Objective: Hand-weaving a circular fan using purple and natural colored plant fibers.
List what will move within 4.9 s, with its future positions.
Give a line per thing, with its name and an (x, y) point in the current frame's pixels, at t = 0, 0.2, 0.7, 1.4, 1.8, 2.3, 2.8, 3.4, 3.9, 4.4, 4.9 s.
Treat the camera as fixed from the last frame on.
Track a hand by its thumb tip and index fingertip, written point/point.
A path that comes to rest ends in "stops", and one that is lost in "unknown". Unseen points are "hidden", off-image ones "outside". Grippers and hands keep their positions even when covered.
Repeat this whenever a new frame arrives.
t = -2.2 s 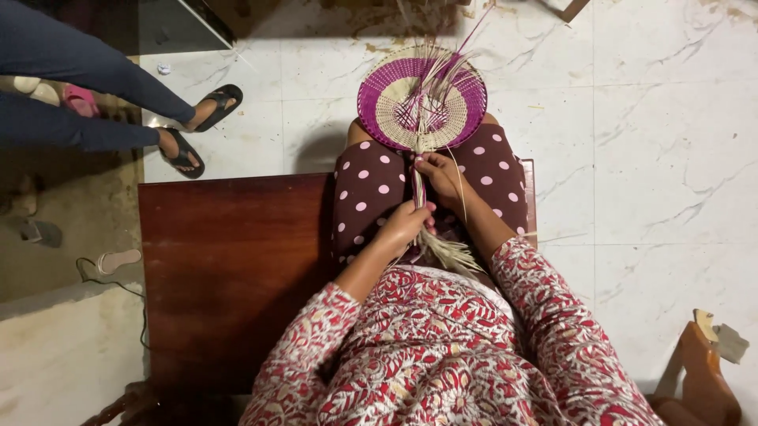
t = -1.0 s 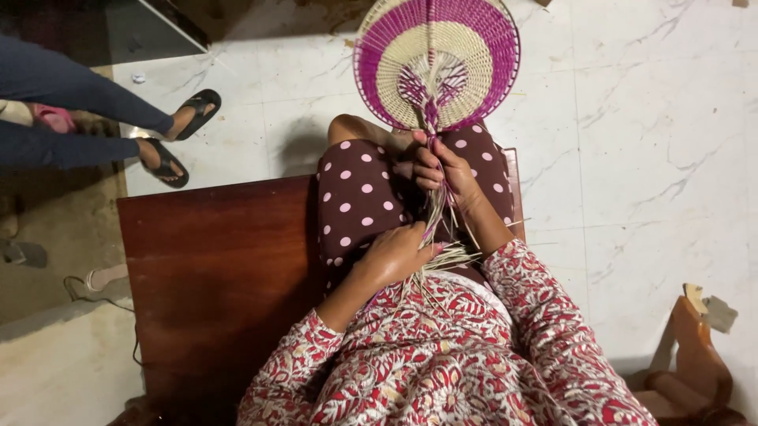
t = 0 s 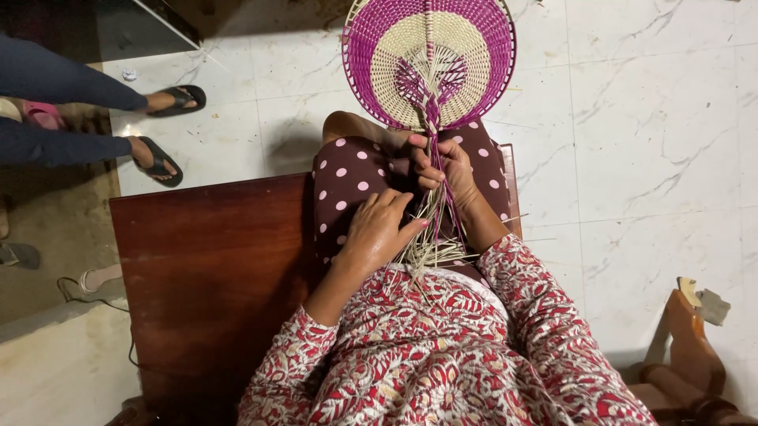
round purple and cream woven fan: (429, 59) (428, 61) (409, 66) (408, 69) (409, 69) (383, 83) (374, 138) (385, 141) (382, 147) (385, 139) (389, 139)
left hand: (425, 223)/(410, 197) (439, 212)/(419, 185) (417, 140)/(414, 144) (414, 143)/(409, 144) (414, 142)/(409, 144) (409, 187)/(411, 164) (390, 218)/(396, 180) (391, 227)/(409, 209) (394, 225)/(409, 212) (383, 190)/(383, 176) (393, 150)/(380, 143)
right hand: (441, 145)/(408, 135) (440, 146)/(406, 137) (429, 147)/(411, 165) (429, 150)/(412, 157) (427, 150)/(410, 155) (421, 158)/(425, 140) (403, 183)/(409, 173) (416, 226)/(416, 226) (408, 235)/(407, 232) (421, 167)/(421, 154) (409, 154)/(407, 137)

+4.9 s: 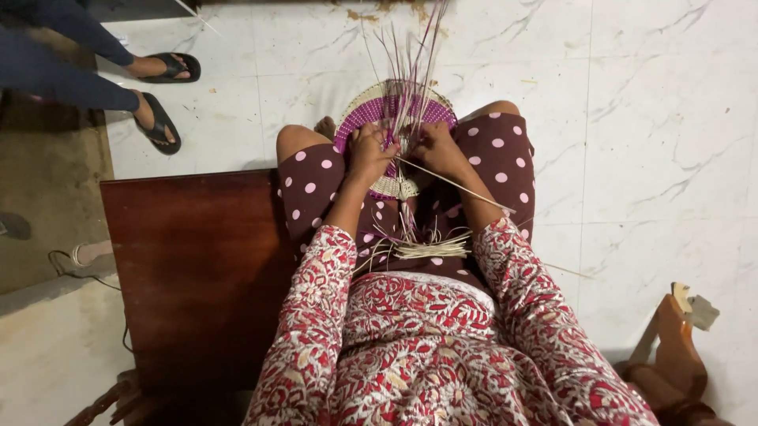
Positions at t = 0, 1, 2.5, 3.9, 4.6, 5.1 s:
left hand: (399, 149)/(386, 141) (368, 125)/(375, 147) (404, 160)/(403, 161) (417, 153)/(408, 153) (410, 157)/(408, 158) (414, 138)/(408, 139)
right hand: (416, 153)/(414, 135) (415, 121)/(412, 131) (406, 194)/(403, 190) (408, 198)/(403, 196) (400, 195)/(400, 190) (400, 176)/(393, 168)

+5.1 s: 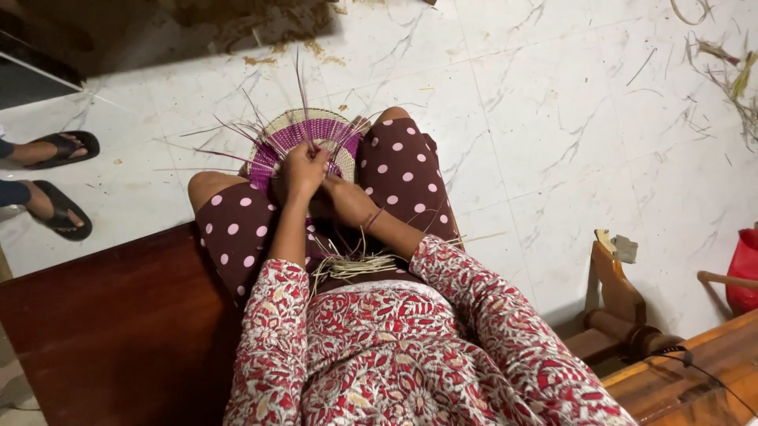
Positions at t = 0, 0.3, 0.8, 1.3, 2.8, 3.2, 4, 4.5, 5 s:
left hand: (328, 155)/(324, 157) (350, 131)/(348, 129) (292, 113)/(287, 101) (356, 169)/(334, 141) (273, 179)/(272, 181) (276, 165)/(275, 170) (267, 170)/(271, 143) (247, 179)/(229, 156) (340, 189)/(339, 197)
right hand: (327, 194)/(318, 189) (315, 179)/(304, 167) (328, 154)/(352, 160) (367, 95)/(375, 99) (317, 190)/(309, 178) (302, 202)/(302, 190) (297, 173)/(299, 174) (302, 165)/(307, 168) (258, 187)/(259, 183)

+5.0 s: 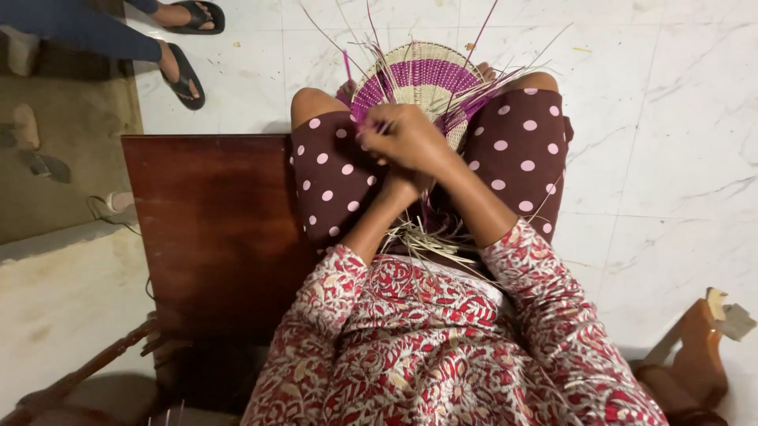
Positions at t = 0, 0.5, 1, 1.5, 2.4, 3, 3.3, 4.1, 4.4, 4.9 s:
left hand: (441, 163)/(436, 170) (386, 128)/(391, 119) (385, 130)/(379, 112) (392, 133)/(396, 119) (412, 119)/(418, 120) (421, 151)/(423, 152) (424, 148)/(434, 153) (422, 130)/(420, 126) stops
right hand: (362, 143)/(364, 138) (409, 77)/(402, 81) (417, 109)/(415, 103) (404, 118)/(413, 110) (434, 228)/(444, 229) (413, 132)/(415, 143) (427, 144)/(426, 156) (426, 93)/(433, 91) (427, 119)/(433, 107) (423, 170)/(422, 166)

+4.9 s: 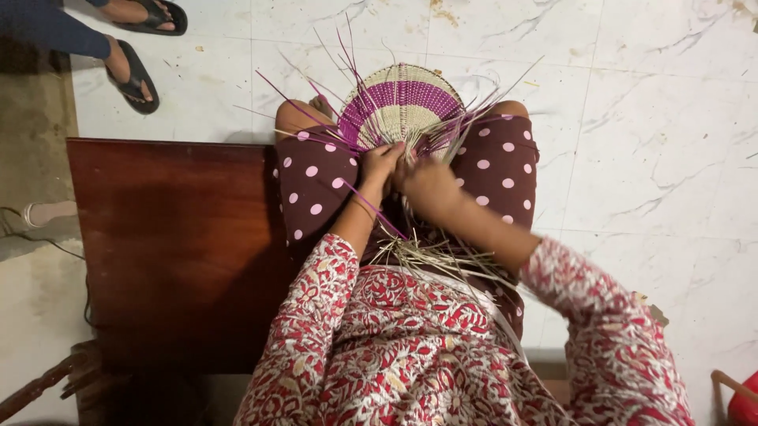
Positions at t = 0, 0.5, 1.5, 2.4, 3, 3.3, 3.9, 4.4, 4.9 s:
left hand: (410, 143)/(403, 145) (403, 154)/(400, 147) (403, 160)/(397, 148) (380, 181)/(383, 182) (382, 209)/(388, 210) (385, 209)/(381, 220) (399, 151)/(393, 170) (394, 166)/(393, 165) (392, 178)/(395, 184)
right hand: (410, 183)/(408, 179) (418, 126)/(417, 122) (388, 206)/(390, 209) (399, 159)/(401, 152) (408, 134)/(414, 152) (403, 149)/(406, 157) (407, 148)/(408, 154) stops

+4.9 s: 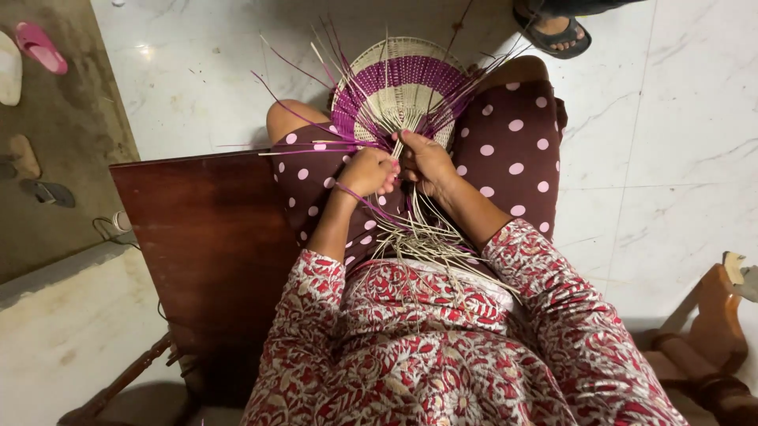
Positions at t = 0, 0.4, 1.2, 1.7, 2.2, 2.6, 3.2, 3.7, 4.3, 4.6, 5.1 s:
left hand: (391, 164)/(398, 169) (410, 128)/(406, 124) (413, 118)/(401, 125) (432, 21)/(451, 23) (426, 95)/(435, 103) (394, 93)/(367, 101) (381, 122)/(369, 126) (388, 120)/(382, 119) (419, 173)/(408, 190) (383, 134)/(388, 143) (408, 139)/(409, 154)
right hand: (401, 131)/(402, 141) (398, 135)/(394, 141) (403, 130)/(394, 141) (399, 131)/(392, 139) (397, 136)/(399, 144) (399, 135)/(398, 142) (399, 136)/(395, 141) (399, 135)/(396, 140) (404, 149)/(400, 144) (407, 145)/(401, 138) (410, 142)/(405, 141)

